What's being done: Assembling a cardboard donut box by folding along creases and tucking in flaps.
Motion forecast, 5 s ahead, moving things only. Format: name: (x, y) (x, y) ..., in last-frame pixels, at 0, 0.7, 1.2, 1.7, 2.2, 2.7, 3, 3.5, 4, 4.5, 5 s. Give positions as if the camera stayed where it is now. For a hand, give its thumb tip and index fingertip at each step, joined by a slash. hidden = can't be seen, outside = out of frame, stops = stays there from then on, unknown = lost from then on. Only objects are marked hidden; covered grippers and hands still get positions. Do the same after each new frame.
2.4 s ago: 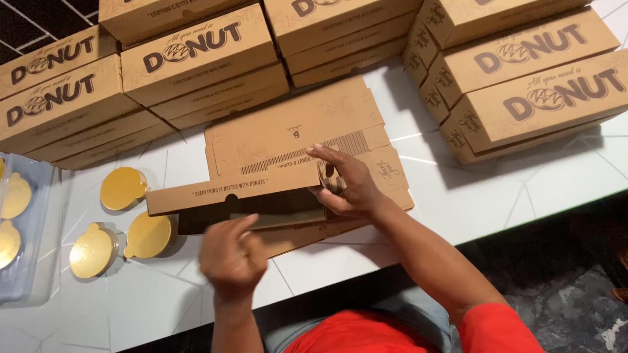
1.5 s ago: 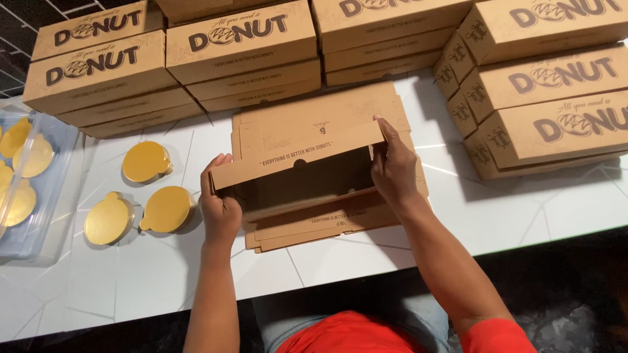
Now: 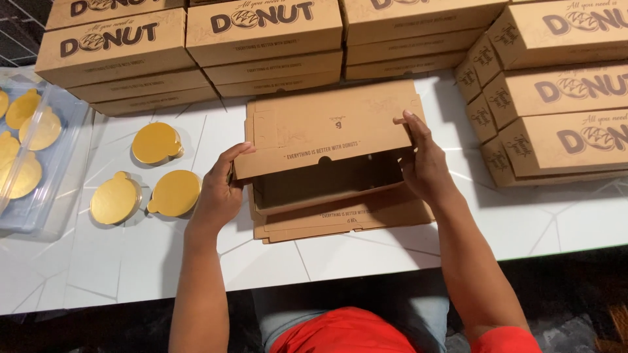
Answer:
left hand: (236, 176)/(248, 144) (243, 180)/(254, 158) (251, 223)/(269, 184) (258, 220)/(271, 187) (265, 214)/(271, 200) (315, 204)/(304, 152) (311, 207)/(301, 152) (310, 206)/(300, 150) (305, 205)/(304, 150) (313, 202)/(315, 146) (271, 195)/(264, 155)
right hand: (407, 153)/(408, 111) (410, 149)/(411, 121) (411, 181)/(401, 154) (414, 182)/(399, 164) (398, 190)/(397, 173) (337, 199)/(339, 155) (327, 202)/(323, 154) (341, 201)/(333, 144) (374, 204)/(373, 139) (372, 194)/(372, 158) (365, 199)/(368, 158)

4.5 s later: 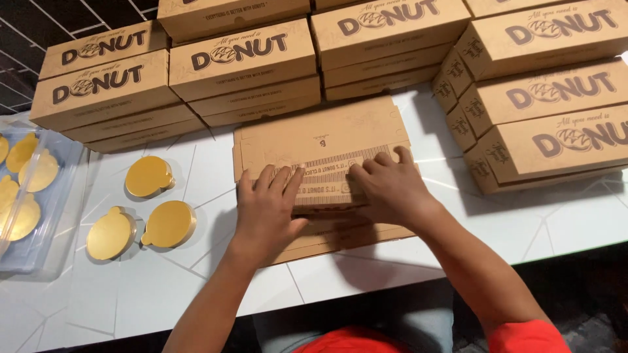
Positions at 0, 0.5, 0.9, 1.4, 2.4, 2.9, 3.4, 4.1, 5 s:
folded cardboard donut box: (324, 192) (308, 194) (311, 190) (314, 182) (367, 138) (589, 74) (577, 74) (539, 82) (539, 82)
left hand: (306, 224)/(302, 170) (263, 221)/(253, 182) (264, 216)/(245, 184) (273, 212)/(240, 171) (304, 235)/(269, 178) (301, 262)/(308, 212) (300, 268)/(308, 213) (303, 269)/(305, 215) (289, 238)/(287, 227)
right hand: (362, 212)/(358, 177) (355, 218)/(355, 177) (367, 199)/(403, 136) (381, 188)/(397, 142) (413, 148)/(487, 120) outside/(627, 84) outside (454, 134)/(451, 140) (408, 230)/(391, 205)

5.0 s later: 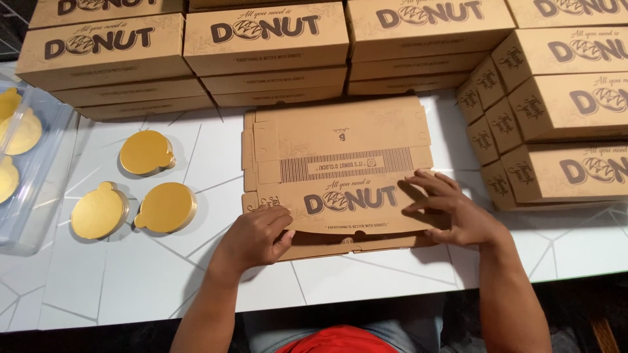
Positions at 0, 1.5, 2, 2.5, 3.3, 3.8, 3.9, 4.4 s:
flat cardboard donut box blank: (341, 172) (351, 153) (338, 182) (339, 180) (336, 169) stops
left hand: (295, 235)/(292, 222) (253, 142)/(255, 141) (292, 197)/(282, 162) (316, 258)/(320, 222) (310, 215)/(303, 211) (327, 216)/(322, 188) (332, 218)/(324, 186) (321, 214)/(308, 183)
right hand: (419, 238)/(403, 212) (475, 105)/(526, 54) (377, 247)/(372, 196) (379, 252)/(371, 217) (387, 206)/(377, 199) (360, 214)/(349, 193) (352, 224)/(346, 194) (369, 230)/(371, 195)

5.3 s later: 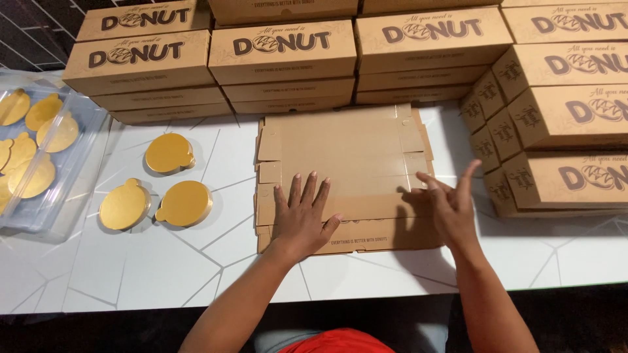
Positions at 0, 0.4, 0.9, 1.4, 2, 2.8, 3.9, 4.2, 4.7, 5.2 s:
left hand: (342, 215)/(326, 183) (341, 215)/(326, 183) (330, 223)/(329, 202) (309, 218)/(320, 202) (316, 211)/(325, 200) (325, 235)/(337, 218) (309, 236)/(301, 214) (323, 235)/(319, 215) (334, 240)/(329, 213) (307, 236)/(299, 211)
right hand: (432, 185)/(481, 161) (446, 179)/(495, 169) (373, 227)/(369, 203) (373, 220)/(365, 197) (379, 213)/(371, 193) (351, 238)/(346, 214) (377, 236)/(379, 212) (360, 239)/(361, 214) (360, 240)/(360, 213) (392, 236)/(392, 210)

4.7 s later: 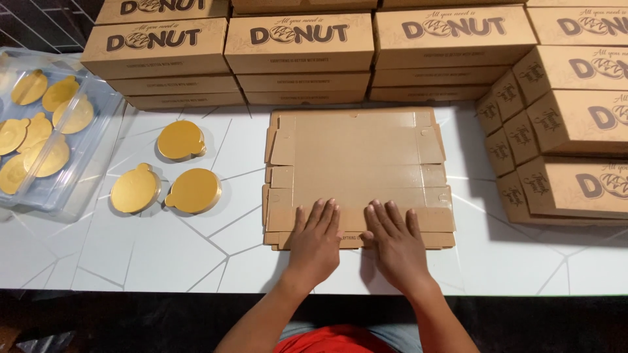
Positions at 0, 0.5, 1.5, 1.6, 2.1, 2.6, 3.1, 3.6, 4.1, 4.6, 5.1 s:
flat cardboard donut box blank: (356, 172) (356, 171) (355, 168) (354, 172) (351, 185) (351, 188) (351, 190) (351, 191) (355, 190) (354, 195) (344, 204)
left hand: (340, 233)/(337, 207) (313, 228)/(307, 203) (320, 221)/(330, 202) (315, 224)/(329, 207) (313, 169)/(311, 155) (322, 160)/(326, 138) (325, 164)/(332, 146) (333, 165)/(338, 147) (300, 159)/(298, 143) (276, 150)/(276, 152) (261, 232)/(272, 201)
right hand: (367, 235)/(368, 209) (400, 233)/(401, 207) (382, 240)/(369, 240) (383, 232)/(378, 214) (383, 219)/(381, 197) (381, 150)/(373, 116) (364, 161)/(364, 142) (365, 165)/(357, 146) (408, 161)/(407, 152) (405, 178)/(404, 137) (423, 165)/(413, 168)

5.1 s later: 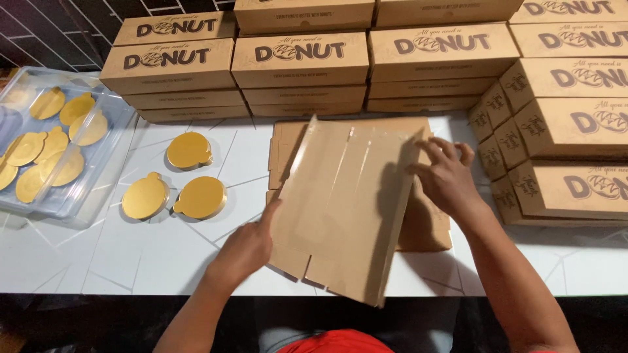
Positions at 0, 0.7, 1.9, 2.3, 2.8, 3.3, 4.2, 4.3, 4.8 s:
flat cardboard donut box blank: (343, 208) (348, 193) (346, 184) (346, 181) stops
left hand: (264, 235)/(274, 206) (284, 263)/(291, 242) (338, 274)/(317, 226) (343, 246)/(327, 231) (355, 255)/(361, 227) (366, 282)/(353, 225) (310, 281)/(311, 234) (287, 269)/(300, 238) (301, 239)/(300, 219)
right hand: (418, 171)/(409, 174) (439, 229)/(413, 197) (382, 256)/(380, 249) (387, 227)/(384, 218) (376, 261)/(375, 226) (374, 271)/(384, 219) (361, 253)/(355, 226) stops

